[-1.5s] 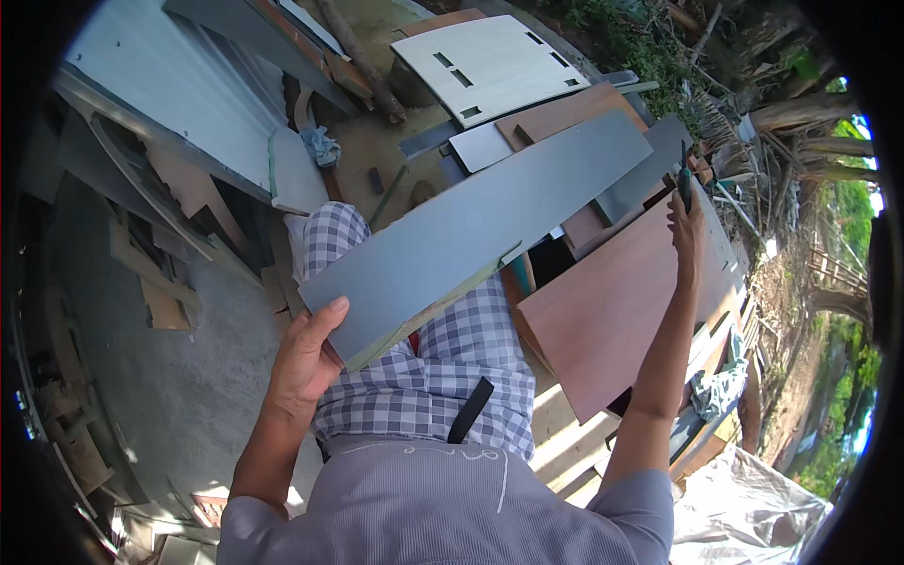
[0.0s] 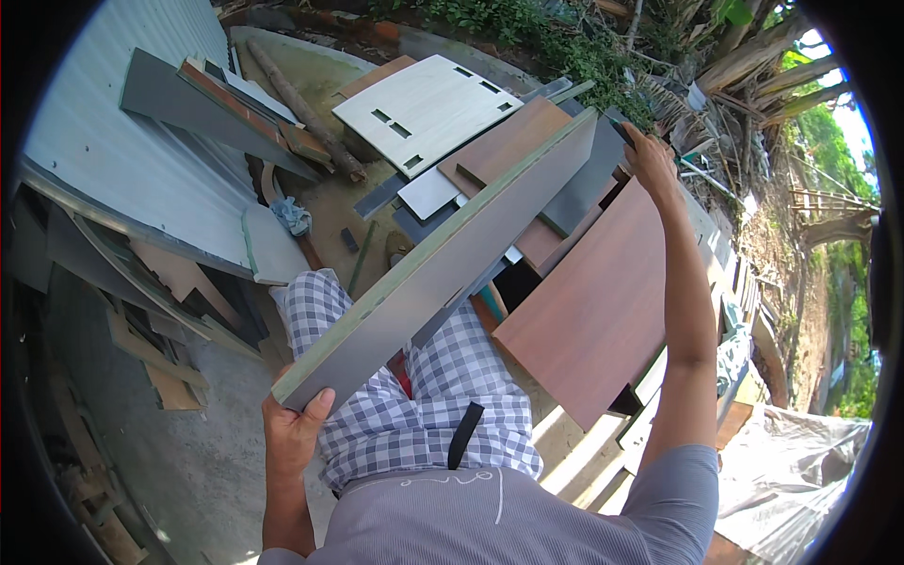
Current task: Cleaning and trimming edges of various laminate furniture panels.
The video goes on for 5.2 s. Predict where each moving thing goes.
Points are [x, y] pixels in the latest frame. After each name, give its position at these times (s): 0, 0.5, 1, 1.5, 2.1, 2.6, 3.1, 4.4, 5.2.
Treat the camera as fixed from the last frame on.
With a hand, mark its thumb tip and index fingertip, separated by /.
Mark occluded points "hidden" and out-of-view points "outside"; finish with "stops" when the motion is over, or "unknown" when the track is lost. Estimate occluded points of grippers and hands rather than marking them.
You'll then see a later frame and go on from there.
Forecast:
green utility knife: [621, 133] [615, 183] [556, 329] [669, 372] [686, 418] [712, 399] [563, 338] [474, 379] [527, 295]
long gray laminate panel: [455, 254] [464, 253] [519, 267] [675, 354] [691, 373] [692, 372] [683, 373] stops
notched dark gray panel: [579, 191] [579, 191] [579, 191] [579, 191] [579, 191] [579, 191] [558, 201] [546, 202] [546, 196]
left hand: [330, 389]/[323, 368] [321, 385]/[315, 362] [341, 382]/[347, 349] [582, 385]/[586, 370] [583, 446]/[579, 441] [404, 295]/[416, 279] [469, 302]/[462, 305] [464, 283]/[489, 316] [460, 286]/[495, 309]
right hand: [628, 148]/[625, 122] [616, 186]/[611, 180] [537, 338]/[525, 329] [654, 361]/[648, 355] [681, 411]/[677, 409] [695, 401]/[702, 396] [553, 351]/[573, 327] [479, 405]/[478, 370] [536, 325]/[534, 291]

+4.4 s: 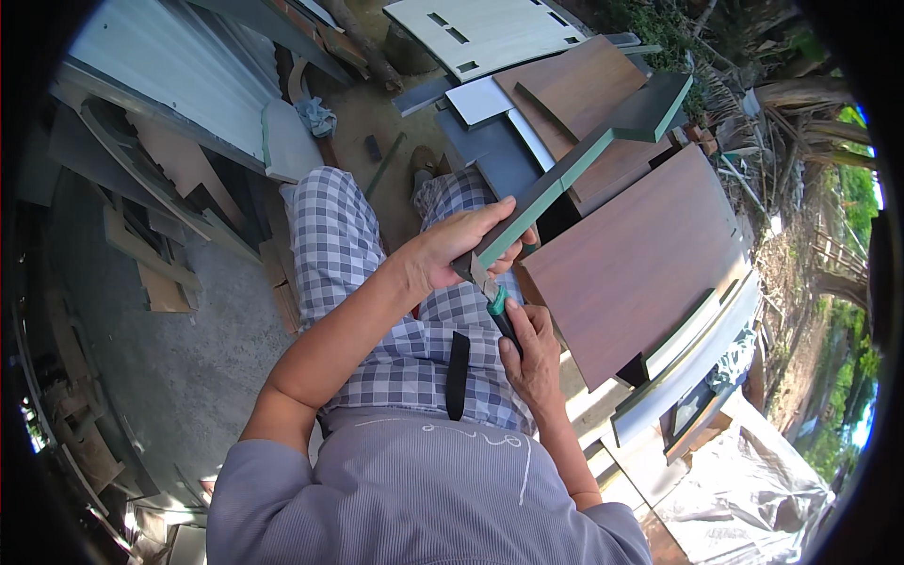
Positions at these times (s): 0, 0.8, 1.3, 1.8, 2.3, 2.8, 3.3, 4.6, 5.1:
green utility knife: [499, 308] [570, 229] [588, 198] [643, 163] [648, 156] [638, 205] [679, 298] [486, 338] [465, 350]
notched dark gray panel: [607, 138] [608, 133] [609, 133] [614, 131] [612, 130] [623, 136] [623, 179] [586, 245] [591, 248]
left hand: [511, 196]/[531, 240] [504, 200]/[535, 236] [504, 204]/[534, 239] [507, 204]/[537, 242] [507, 205]/[537, 244] [517, 212]/[536, 247] [502, 275]/[492, 289] [462, 285]/[469, 316] [461, 288]/[464, 305]
right hand: [498, 340]/[506, 298] [573, 265]/[579, 226] [594, 232]/[600, 196] [646, 188]/[651, 164] [659, 177]/[659, 162] [654, 215]/[634, 202] [683, 314]/[675, 290] [494, 378]/[495, 328] [480, 386]/[470, 348]

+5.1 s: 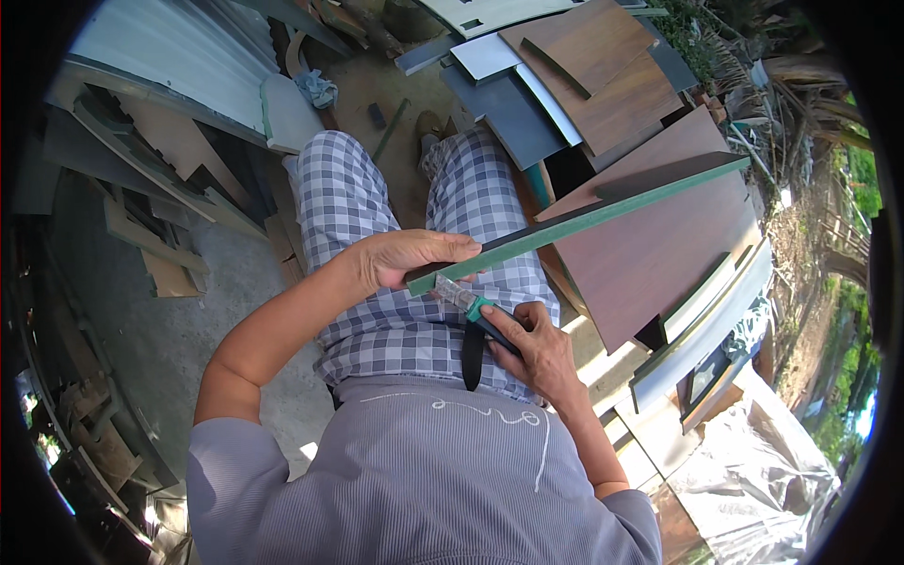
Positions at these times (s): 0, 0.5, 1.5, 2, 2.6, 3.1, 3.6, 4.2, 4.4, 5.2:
green utility knife: [480, 311] [608, 248] [734, 183] [749, 169] [726, 200] [725, 169] [803, 313] [741, 360] [738, 355] [713, 260]
notched dark gray panel: [607, 202] [651, 194] [712, 173] [706, 180] [707, 147] [748, 176] [758, 275] [746, 309] [750, 315] [686, 286]
left hand: [474, 246]/[477, 264] [471, 248]/[469, 267] [490, 247]/[461, 240] [456, 252]/[429, 249] [442, 231]/[440, 254] [408, 251]/[420, 308] [489, 280]/[465, 315] [617, 314]/[591, 337] [628, 329]/[603, 354] [561, 233]/[540, 257]
right hand: [497, 349]/[486, 308] [604, 285]/[618, 248] [729, 198]/[740, 180] [750, 180]/[750, 172] [721, 212]/[734, 193] [700, 187]/[745, 175] [796, 313]/[803, 311] [737, 366]/[748, 362] [733, 360]/[744, 356] [706, 252]/[704, 239]

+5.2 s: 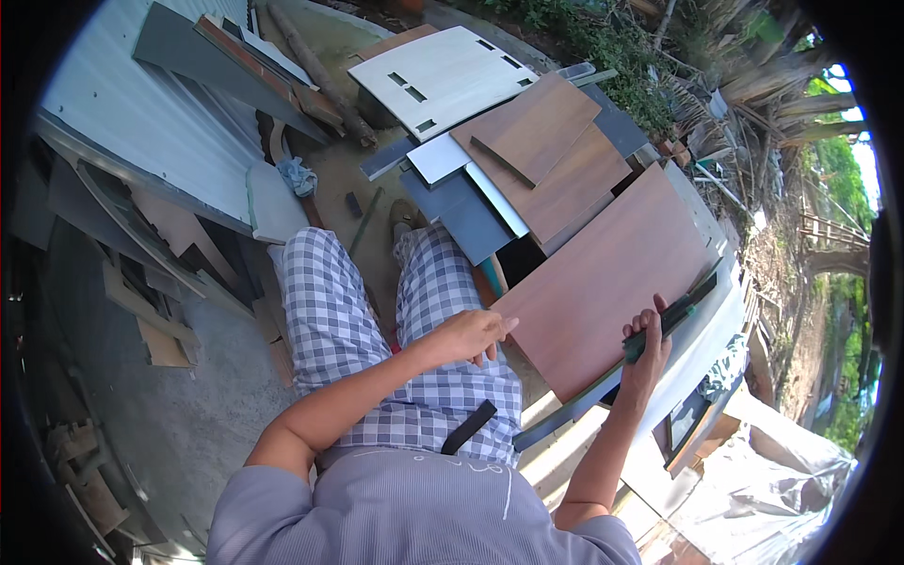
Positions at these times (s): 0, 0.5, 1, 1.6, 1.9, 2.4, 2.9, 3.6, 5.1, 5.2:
green utility knife: [664, 319] [603, 92] [603, 101] [577, 130] [363, 217] [288, 302] [368, 138] [370, 195] [600, 305] [648, 329]
narrow wood-grain panel: [537, 130] [541, 140] [538, 137] [439, 186] [290, 217] [269, 228] [272, 263] [227, 239] [579, 261] [643, 304]
left hand: [512, 319]/[498, 341] [466, 161]/[480, 171] [476, 148]/[482, 171] [391, 231]/[399, 217] [276, 277]/[263, 251] [270, 301]/[239, 265] [255, 346]/[236, 315] [167, 343]/[168, 311] [437, 296]/[466, 279] [488, 327]/[513, 311]
right hand: [655, 314]/[654, 300] [588, 99]/[610, 107] [593, 112]/[613, 117] [554, 130]/[562, 128] [383, 241]/[355, 191] [337, 302]/[308, 281] [402, 158]/[406, 151] [391, 208]/[397, 205] [583, 301]/[569, 278] [635, 323]/[620, 306]

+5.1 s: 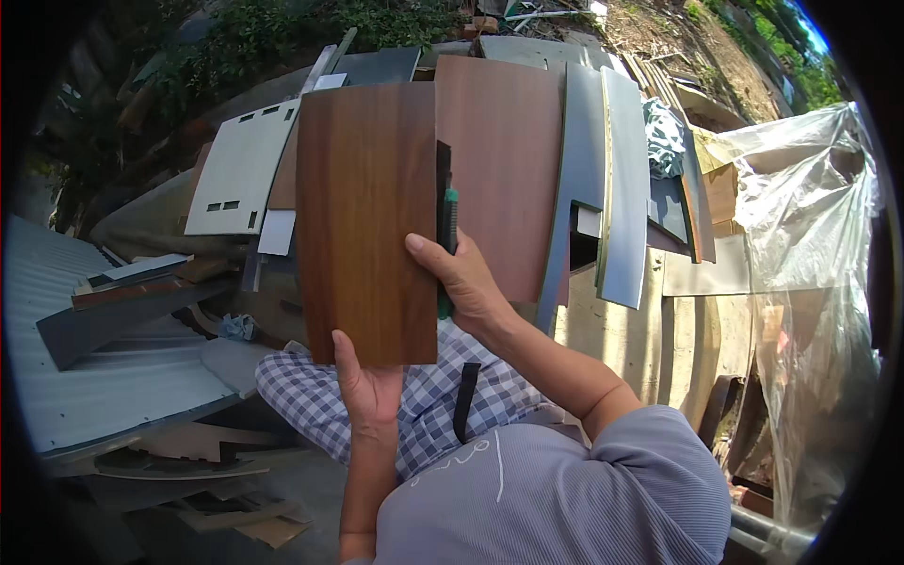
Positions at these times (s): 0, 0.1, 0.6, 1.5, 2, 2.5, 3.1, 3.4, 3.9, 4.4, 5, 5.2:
green utility knife: [448, 219] [522, 188] [513, 182] [501, 174] [425, 161] [422, 233] [210, 492] [183, 447] [162, 263] [260, 295] [310, 399] [274, 324]
narrow wood-grain panel: [367, 219] [443, 193] [618, 168] [606, 179] stops
wide wood-grain panel: [285, 177] [285, 177] [285, 177] [285, 177] [328, 165] [252, 303] [174, 411] [182, 413] [211, 420] [183, 423] [230, 381] [245, 368]
left hand: [327, 338]/[347, 301] [379, 324]/[401, 289] [339, 352]/[354, 336] [330, 355]/[340, 345] [342, 362]/[352, 352] [244, 347]/[268, 306] [207, 479]/[209, 461] [223, 485]/[208, 475] [222, 519]/[212, 502] [196, 546]/[182, 526] unknown
right hand: [417, 236]/[410, 224] [497, 198]/[484, 195] [648, 172]/[638, 174] [487, 164]/[485, 166] [404, 151]/[406, 156] [403, 237]/[398, 225] [248, 460]/[184, 493] [217, 407]/[162, 443] [172, 265]/[163, 248] [265, 299]/[257, 288] [314, 394]/[282, 389] [290, 326]/[256, 314]

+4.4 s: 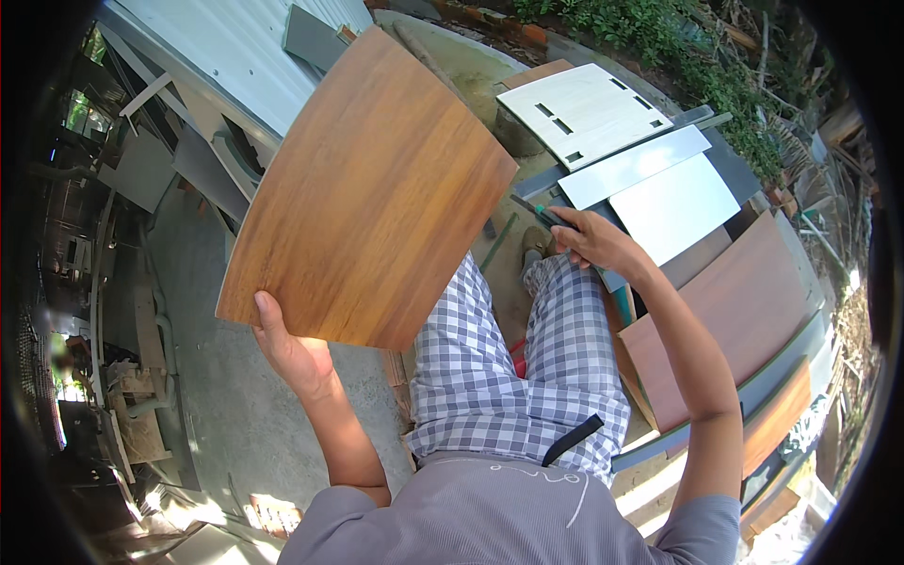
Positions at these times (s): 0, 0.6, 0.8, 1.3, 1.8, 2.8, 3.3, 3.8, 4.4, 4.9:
green utility knife: [547, 215] [498, 318] [542, 246] [567, 240] [609, 169] [564, 288] [654, 325] [733, 429] [764, 487] [760, 224]
wide wood-grain panel: [364, 205] [434, 227] [451, 233] [449, 231] [463, 226] [372, 212] [569, 248] [773, 429] [770, 426] [782, 410]
right hand: [553, 224]/[546, 207] [498, 317]/[496, 291] [545, 260]/[546, 227] [549, 235]/[545, 231] [567, 211]/[565, 192] [565, 304]/[574, 301] [645, 317]/[634, 300] [787, 463]/[785, 451] [804, 442]/[802, 440] [749, 225]/[753, 221]

